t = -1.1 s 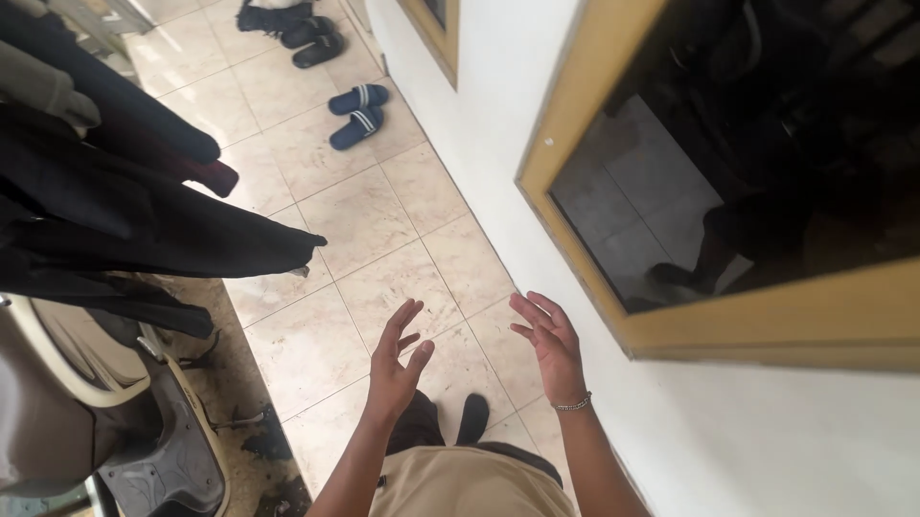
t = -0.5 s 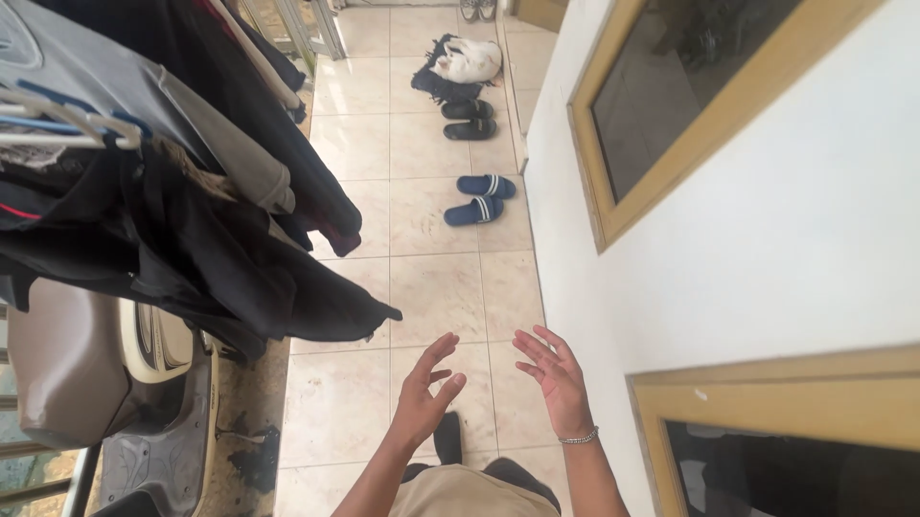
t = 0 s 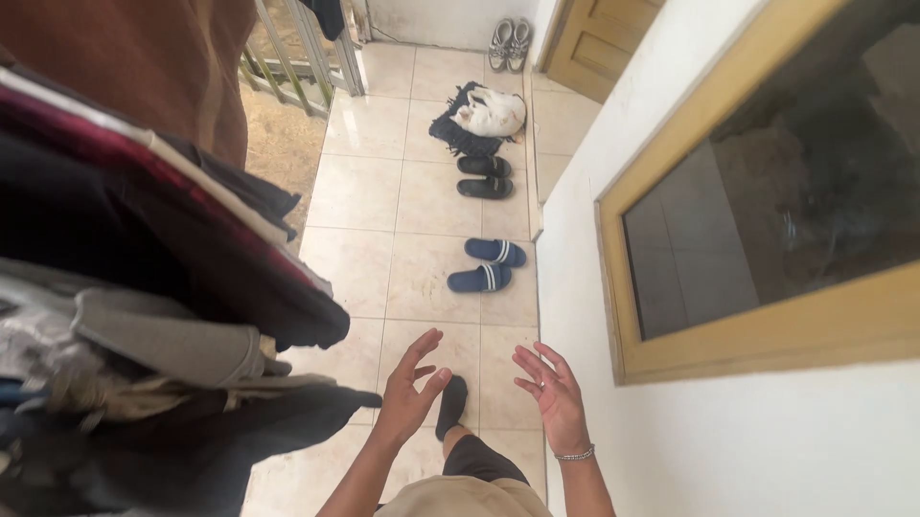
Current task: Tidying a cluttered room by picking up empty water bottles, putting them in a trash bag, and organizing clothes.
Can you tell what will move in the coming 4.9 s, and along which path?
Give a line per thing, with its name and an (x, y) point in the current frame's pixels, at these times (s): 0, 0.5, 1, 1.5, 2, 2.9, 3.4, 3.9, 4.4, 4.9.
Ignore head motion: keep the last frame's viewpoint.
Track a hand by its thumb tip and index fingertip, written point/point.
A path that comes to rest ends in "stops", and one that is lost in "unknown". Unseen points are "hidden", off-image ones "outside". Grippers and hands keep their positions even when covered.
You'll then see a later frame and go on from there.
left hand: (447, 373)/(437, 333) (451, 175)/(439, 155) (419, 41)/(417, 33) outside outside outside outside outside outside outside
right hand: (545, 375)/(535, 343) (535, 170)/(526, 154) (510, 57)/(509, 59) outside/(527, 0) outside outside outside outside outside outside

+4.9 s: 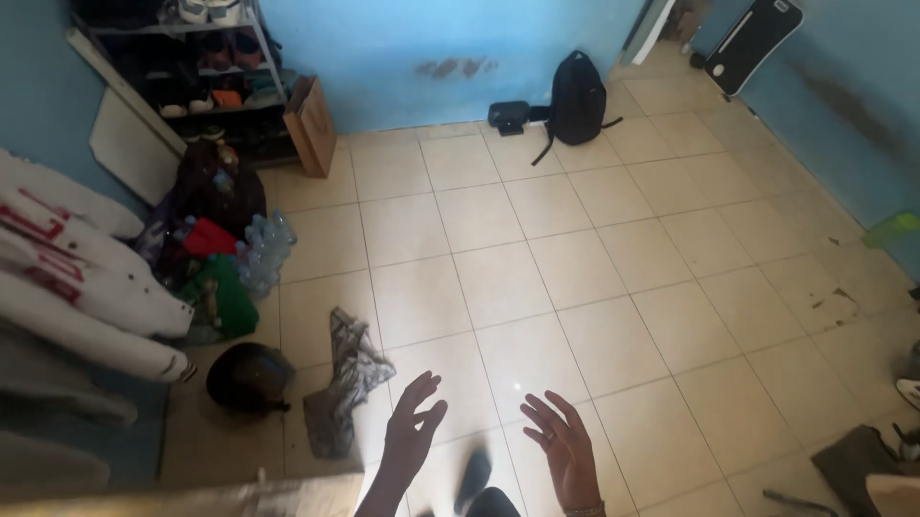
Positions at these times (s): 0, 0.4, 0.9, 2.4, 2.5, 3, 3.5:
left hand: (445, 408)/(431, 376) (457, 274)/(438, 258) (413, 187)/(396, 183) (302, 30)/(293, 41) (301, 31)/(293, 43) (309, 90)/(297, 93) (316, 117)/(315, 118)
right hand: (558, 422)/(548, 393) (539, 260)/(525, 248) (481, 159)/(468, 154) (340, 0)/(335, 6) (334, 4)/(330, 9) (324, 36)/(323, 47) (335, 60)/(333, 72)

